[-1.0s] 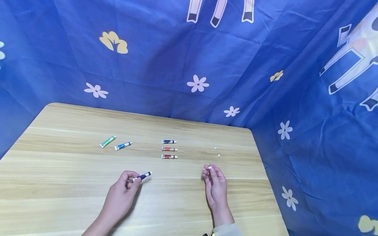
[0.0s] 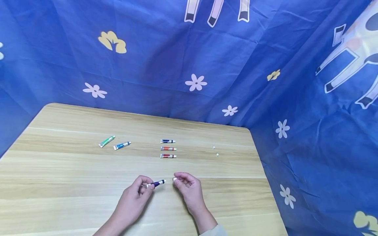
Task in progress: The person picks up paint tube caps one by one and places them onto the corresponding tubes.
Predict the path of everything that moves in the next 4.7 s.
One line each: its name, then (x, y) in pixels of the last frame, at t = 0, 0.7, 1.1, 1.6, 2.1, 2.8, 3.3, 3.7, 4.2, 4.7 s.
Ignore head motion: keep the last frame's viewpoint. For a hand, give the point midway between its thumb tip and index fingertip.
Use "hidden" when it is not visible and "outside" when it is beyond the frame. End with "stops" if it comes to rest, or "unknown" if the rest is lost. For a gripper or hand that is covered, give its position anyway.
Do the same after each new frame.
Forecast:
purple paint tube: (157, 184) (158, 185) (158, 186) (160, 188) (160, 187) (159, 187) (160, 188) (161, 189) (164, 187) (169, 174)
small white cap: (175, 179) (168, 182) (167, 185) (170, 187) (170, 186) (169, 185) (170, 186) (171, 187) (173, 185) (178, 175)
left hand: (143, 186) (145, 187) (145, 188) (147, 189) (147, 189) (146, 189) (149, 193) (151, 193) (153, 189) (157, 176)
right hand: (164, 179) (157, 183) (156, 185) (158, 189) (157, 185) (157, 186) (159, 187) (160, 187) (163, 186) (171, 181)

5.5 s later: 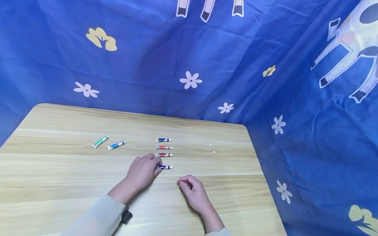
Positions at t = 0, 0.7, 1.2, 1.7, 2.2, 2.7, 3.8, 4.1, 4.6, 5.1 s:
left hand: (151, 169) (146, 165) (113, 156) (101, 147) (102, 145) (104, 148) (104, 148) (104, 148) (101, 148) (99, 149)
right hand: (168, 184) (171, 182) (181, 178) (208, 162) (212, 152) (208, 150) (204, 151) (204, 151) (205, 151) (209, 147)

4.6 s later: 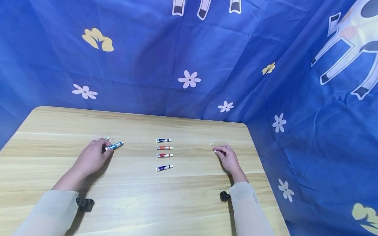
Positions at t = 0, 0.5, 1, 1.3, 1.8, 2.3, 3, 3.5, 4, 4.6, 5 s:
light blue paint tube: (115, 146) (113, 149) (113, 154) (113, 163) (126, 177) (144, 190) (153, 198) (152, 195) (152, 195) (153, 198) (155, 199)
small white cap: (215, 151) (219, 148) (224, 148) (217, 156) (199, 169) (177, 181) (164, 190) (163, 193) (162, 193) (163, 197) (164, 198)
left hand: (100, 149) (98, 150) (96, 156) (97, 165) (110, 180) (129, 193) (138, 201) (136, 198) (137, 199) (138, 201) (139, 202)
right hand: (205, 150) (209, 147) (213, 147) (206, 155) (187, 168) (165, 180) (153, 189) (151, 192) (150, 193) (150, 197) (153, 198)

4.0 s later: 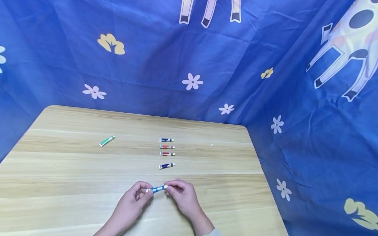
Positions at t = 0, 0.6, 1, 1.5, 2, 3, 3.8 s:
light blue paint tube: (157, 189) (158, 192) (159, 193) (157, 192) (157, 192) (160, 192) (161, 196)
small white cap: (166, 187) (167, 191) (168, 192) (167, 191) (167, 189) (169, 191) (170, 193)
left hand: (142, 193) (143, 195) (145, 196) (143, 195) (143, 195) (146, 195) (149, 199)
right hand: (154, 188) (155, 192) (157, 193) (155, 187) (154, 191) (159, 194) (160, 195)

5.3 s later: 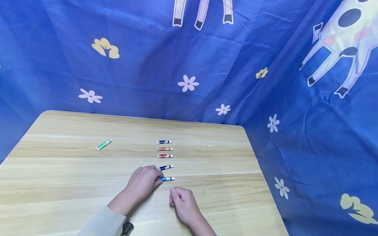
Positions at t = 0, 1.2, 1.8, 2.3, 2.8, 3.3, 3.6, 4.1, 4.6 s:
left hand: (152, 182) (128, 171) (93, 151) (89, 145) (89, 147) (90, 147) stops
right hand: (160, 197) (162, 195) (164, 194) (167, 192) (178, 184) (192, 174) (203, 161) (207, 151) (204, 147)

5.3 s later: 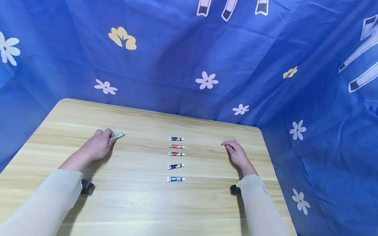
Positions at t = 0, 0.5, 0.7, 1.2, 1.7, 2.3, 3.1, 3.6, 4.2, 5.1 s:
green paint tube: (119, 136) (119, 136) (119, 136) (119, 136) (115, 135) (121, 137) (131, 162) (131, 171) (142, 178) (157, 186)
small white cap: (223, 146) (223, 146) (223, 146) (223, 146) (227, 143) (230, 146) (232, 160) (228, 169) (219, 172) (192, 181)
left hand: (102, 138) (102, 138) (102, 138) (101, 138) (99, 136) (105, 138) (115, 164) (114, 172) (126, 179) (140, 187)
right hand: (215, 145) (213, 146) (213, 146) (213, 145) (216, 142) (219, 145) (220, 158) (216, 167) (207, 170) (180, 180)

